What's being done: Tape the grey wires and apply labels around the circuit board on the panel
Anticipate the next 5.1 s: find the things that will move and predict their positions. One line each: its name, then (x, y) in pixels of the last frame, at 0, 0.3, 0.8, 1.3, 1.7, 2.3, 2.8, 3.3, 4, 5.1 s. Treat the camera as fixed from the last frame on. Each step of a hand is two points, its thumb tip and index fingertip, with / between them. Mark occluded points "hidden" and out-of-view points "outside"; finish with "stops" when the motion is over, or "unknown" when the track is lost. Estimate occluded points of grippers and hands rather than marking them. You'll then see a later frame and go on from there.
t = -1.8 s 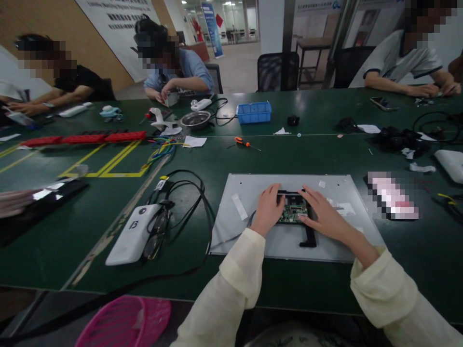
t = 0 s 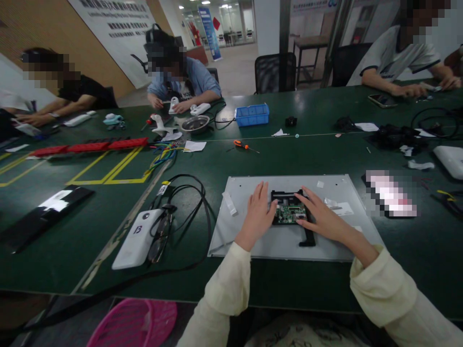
left hand: (275, 201)/(268, 184) (283, 196)/(280, 184) (283, 198)/(281, 186) (285, 197)/(283, 184) (289, 199)/(283, 183) (283, 226)/(282, 187) (286, 226)/(281, 184) (285, 227)/(281, 187) (240, 184)/(258, 174) (249, 196)/(238, 206)
right hand: (300, 221)/(296, 195) (299, 221)/(296, 194) (300, 220)/(297, 193) (300, 220)/(298, 191) (300, 220)/(299, 193) (302, 220)/(301, 195) (303, 220)/(304, 194) (301, 221)/(301, 198) (348, 184)/(320, 174) (330, 203)/(340, 209)

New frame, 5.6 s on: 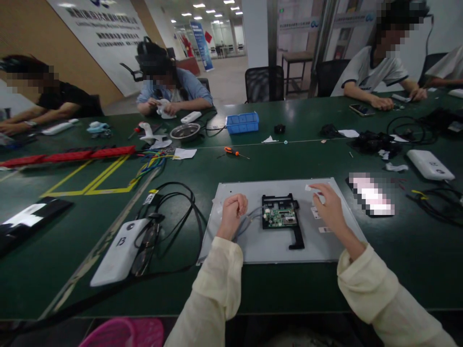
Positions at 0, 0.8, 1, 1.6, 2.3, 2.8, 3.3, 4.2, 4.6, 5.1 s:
small white tape piece: (308, 188) (307, 188) (308, 187) (280, 195) stops
short white tape strip: (316, 201) (316, 201) (316, 201) (316, 201) (316, 201) (316, 201) (318, 208) (306, 216) (300, 219) (300, 217)
left hand: (247, 205)/(240, 211) (278, 222)/(279, 207) (278, 222)/(280, 208) (278, 223)/(279, 208) (278, 223)/(280, 208) (278, 222)/(280, 208) (279, 222)/(280, 208) (279, 222)/(280, 208) (280, 223)/(284, 209) (298, 232)/(303, 224)
right hand: (316, 196)/(310, 188) (311, 192)/(309, 192) (310, 189)/(308, 189) (285, 199)/(282, 200) (285, 198)/(282, 199) (312, 198)/(306, 194) (323, 210)/(320, 202) (312, 214)/(309, 211) (305, 217)/(301, 216) (304, 216)/(300, 216)

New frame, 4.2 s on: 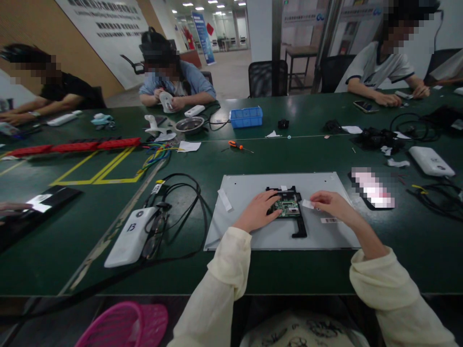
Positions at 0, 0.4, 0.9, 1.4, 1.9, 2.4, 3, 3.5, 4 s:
long white tape strip: (224, 200) (224, 200) (224, 200) (224, 200) (224, 200) (227, 200) (238, 203) (248, 219) (247, 218)
left hand: (281, 212)/(283, 199) (283, 212)/(287, 199) (300, 221)/(305, 213) (300, 221)/(305, 212) (299, 222)/(307, 211) (225, 198)/(228, 186) (227, 193)/(228, 193) (241, 212)/(243, 208) (248, 223)/(252, 221)
right hand: (313, 205)/(310, 202) (306, 207)/(303, 207) (305, 207)/(302, 207) (305, 207)/(302, 207) (309, 208)/(304, 204) (307, 212)/(300, 211) (300, 215)/(292, 214) (259, 244)/(250, 230) (259, 248)/(249, 230)

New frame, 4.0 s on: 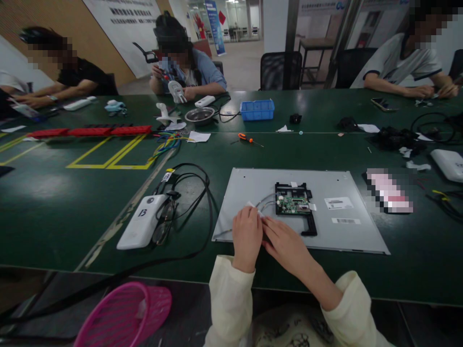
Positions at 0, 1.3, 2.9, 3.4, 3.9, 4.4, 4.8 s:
long white tape strip: (256, 211) (257, 213) (259, 212) (258, 208) (248, 184) (247, 191) (247, 190)
left hand: (257, 216)/(261, 214) (258, 220)/(260, 210) (295, 236)/(302, 231) (266, 222)/(268, 219) (250, 190)/(253, 187) (257, 197)/(252, 200) (283, 192)/(282, 193)
right hand: (267, 241)/(257, 223) (271, 240)/(261, 232) (276, 247)/(268, 231) (275, 247)/(268, 230) (275, 248)/(268, 232) (290, 246)/(281, 229) (316, 207)/(314, 202)

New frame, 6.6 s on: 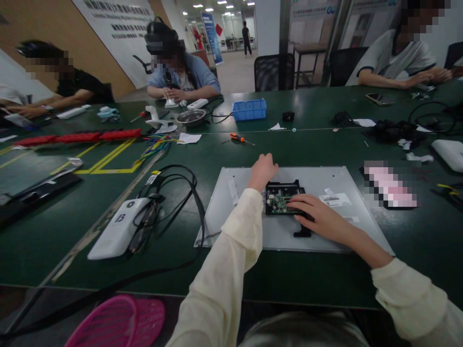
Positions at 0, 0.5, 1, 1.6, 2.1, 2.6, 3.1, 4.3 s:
left hand: (275, 166)/(272, 161) (272, 187)/(270, 173) (279, 198)/(276, 177) (280, 201)/(277, 179) (279, 200)/(279, 182) stops
right hand: (298, 219)/(286, 207) (299, 218)/(287, 208) (299, 216)/(288, 207) (302, 212)/(292, 203) (323, 198)/(323, 184) (323, 198)/(312, 194) (320, 199)/(312, 196) (332, 200)/(326, 197)

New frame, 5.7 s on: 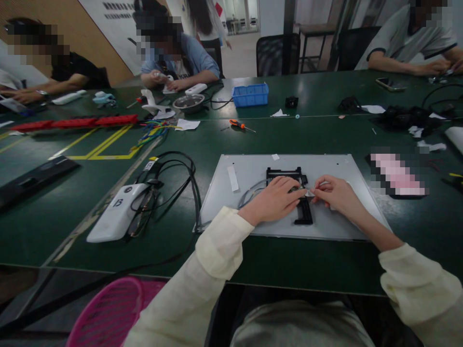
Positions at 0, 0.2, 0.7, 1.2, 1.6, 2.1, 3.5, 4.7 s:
long white tape strip: (233, 177) (233, 177) (233, 177) (233, 177) (233, 177) (233, 177) (233, 177) (241, 183)
small white tape piece: (275, 157) (275, 157) (275, 157) (275, 157) (275, 157) (275, 158) (277, 173) hidden
left hand: (299, 202)/(309, 194) (298, 202)/(307, 195) (298, 203)/(307, 195) (299, 202)/(308, 194) (297, 203)/(307, 194) (297, 202)/(308, 193) (297, 204)/(307, 193) (235, 171)/(237, 170)
right hand: (309, 191)/(315, 191) (309, 191)/(313, 192) (311, 195)/(309, 195) (316, 183)/(313, 183) (285, 162)/(279, 157) (280, 158)/(281, 160) (277, 172)/(279, 173) (277, 220)/(268, 213)

